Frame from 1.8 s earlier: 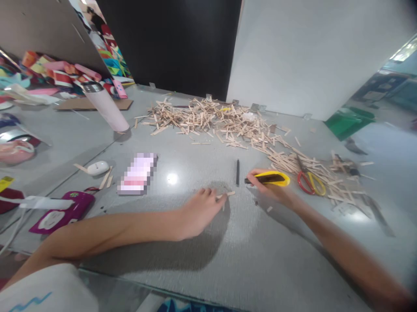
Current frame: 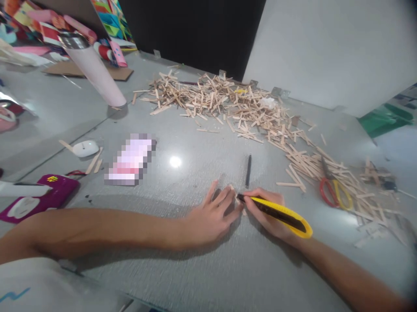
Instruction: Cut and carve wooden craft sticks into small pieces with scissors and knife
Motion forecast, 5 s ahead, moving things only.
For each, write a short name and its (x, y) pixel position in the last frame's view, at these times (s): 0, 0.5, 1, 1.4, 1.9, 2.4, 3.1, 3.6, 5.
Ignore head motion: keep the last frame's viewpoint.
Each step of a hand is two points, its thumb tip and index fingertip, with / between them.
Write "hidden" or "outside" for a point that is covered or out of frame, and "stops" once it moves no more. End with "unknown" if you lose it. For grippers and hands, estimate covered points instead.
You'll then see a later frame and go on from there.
yellow utility knife: (278, 213) (275, 213) (276, 221) (280, 223) (282, 221) (284, 222) (280, 215) (281, 229) (271, 218)
wooden craft stick: (235, 194) (236, 197) (237, 199) (238, 201) (238, 203) (237, 201) (238, 200) (239, 201) (232, 195)
left hand: (226, 222)/(245, 204) (234, 225)/(249, 205) (232, 226)/(245, 211) (232, 226)/(245, 212) (232, 228)/(246, 211) (232, 227)/(245, 210) (233, 228)/(246, 211) (231, 226)/(244, 209) (230, 217)/(226, 196)
right hand: (245, 198)/(243, 201) (246, 199)/(243, 201) (245, 200)/(241, 205) (247, 200)/(243, 207) (247, 199)/(243, 202) (247, 199)/(242, 202) (245, 199)/(242, 204) (246, 202)/(242, 210) (255, 192)/(249, 175)

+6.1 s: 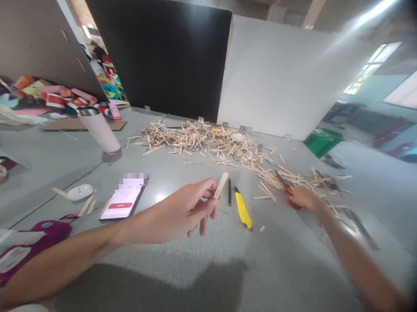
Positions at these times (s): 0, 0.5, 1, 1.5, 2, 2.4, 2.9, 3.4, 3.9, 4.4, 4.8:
yellow utility knife: (243, 210) (243, 210) (247, 205) (229, 210) (221, 212) (223, 214) (227, 214) (232, 208) (231, 209) (233, 212) (233, 212)
wooden craft stick: (221, 185) (224, 183) (221, 201) (219, 216) (220, 219) stops
left hand: (219, 200)/(213, 207) (220, 199)/(225, 192) (214, 202)/(211, 207) (212, 217)/(209, 219) (213, 216)/(210, 220) (213, 217)/(210, 220) (213, 219)/(210, 220) (213, 218)/(209, 220) stops

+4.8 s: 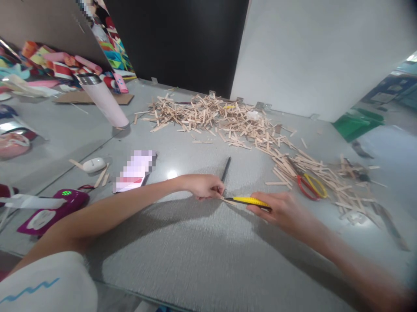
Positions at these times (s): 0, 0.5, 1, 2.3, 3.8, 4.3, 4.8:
yellow utility knife: (251, 202) (249, 202) (246, 201) (240, 214) (270, 183) (251, 191) (251, 191)
wooden craft stick: (227, 202) (227, 201) (229, 203) (227, 201) (233, 198) (242, 160) (235, 145)
red and yellow scissors: (307, 181) (307, 181) (307, 181) (307, 181) (307, 181) (300, 179) (302, 162)
left hand: (222, 201)/(215, 200) (220, 200)/(215, 200) (221, 200)/(215, 200) (223, 201)/(217, 201) (226, 200)/(223, 202) (234, 168)/(227, 174) (227, 158)/(223, 164)
right hand: (250, 206)/(250, 205) (250, 204)/(250, 204) (249, 207)/(254, 211) (249, 217)/(253, 218) (271, 191)/(273, 192) (301, 176)/(301, 180) (302, 167)/(305, 169)

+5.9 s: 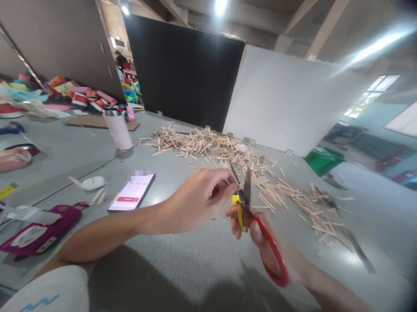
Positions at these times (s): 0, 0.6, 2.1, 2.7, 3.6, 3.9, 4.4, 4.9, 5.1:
wooden craft stick: (238, 187) (241, 192) (244, 203) (243, 203) (246, 191) (247, 196) stops
red and yellow scissors: (248, 211) (249, 213) (249, 221) (249, 220) (252, 217) stops
left hand: (239, 185)/(235, 198) (242, 191)/(237, 203) (248, 205)/(238, 221) (245, 203)/(238, 218) (247, 190)/(240, 206) (250, 196)/(243, 212) (249, 197)/(242, 213) (246, 200)/(240, 217) (247, 202)/(238, 216)
right hand: (253, 224)/(229, 214) (254, 227)/(230, 214) (238, 224)/(234, 232) (238, 227)/(234, 235) (250, 230)/(231, 223) (249, 228)/(232, 221) (249, 233)/(231, 220) (249, 235)/(231, 221) (246, 225)/(231, 223)

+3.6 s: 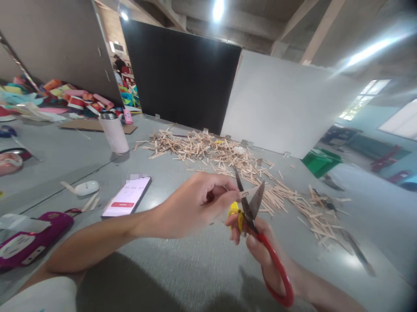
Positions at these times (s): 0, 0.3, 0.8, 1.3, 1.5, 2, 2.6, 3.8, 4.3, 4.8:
wooden craft stick: (242, 195) (244, 200) (243, 202) (243, 204) (244, 204) (246, 203) (248, 197) (240, 170) (242, 207) (247, 180)
red and yellow scissors: (250, 223) (249, 222) (248, 222) (248, 223) (248, 222) (247, 223) (245, 221) (255, 206) (284, 203) (269, 202)
left hand: (244, 195)/(237, 211) (247, 201)/(240, 218) (246, 202)/(239, 218) (243, 205)/(237, 222) (244, 206)/(235, 221) (243, 205)/(233, 219) (239, 202)/(237, 216) (233, 175)/(230, 188) (251, 212)/(245, 220) (236, 181)/(236, 192)
right hand: (247, 236)/(229, 228) (247, 234)/(229, 226) (247, 239)/(229, 225) (246, 241)/(228, 227) (244, 230)/(229, 228) (237, 228)/(231, 237) (233, 224)/(233, 238) (253, 208)/(237, 214) (259, 200)/(257, 212) (259, 205)/(248, 215)

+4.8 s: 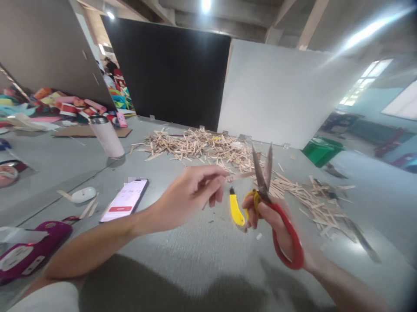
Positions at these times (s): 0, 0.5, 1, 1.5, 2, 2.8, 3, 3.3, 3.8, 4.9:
wooden craft stick: (239, 177) (229, 162) (230, 161) (231, 161) (223, 149) (229, 158) (229, 158) (229, 159) (228, 159) (219, 205)
red and yellow scissors: (265, 198) (252, 223) (253, 223) (255, 221) (249, 216) (252, 215) (252, 216) (252, 215) (251, 211) (246, 229)
left hand: (228, 178)/(229, 190) (218, 166)/(215, 179) (217, 168)/(214, 180) (222, 166)/(210, 188) (218, 156)/(221, 164) (220, 166)/(225, 169) (220, 166)/(225, 169) (218, 168)/(224, 169) (218, 168)/(225, 171) (218, 209)/(222, 207)
right hand: (254, 201)/(244, 212) (235, 226)/(258, 241) (240, 224)/(259, 240) (242, 220)/(256, 240) (233, 228)/(260, 239) (240, 218)/(254, 237) (240, 219)/(254, 236) (240, 218)/(254, 236) (243, 218)/(260, 230) (246, 235)/(256, 242)

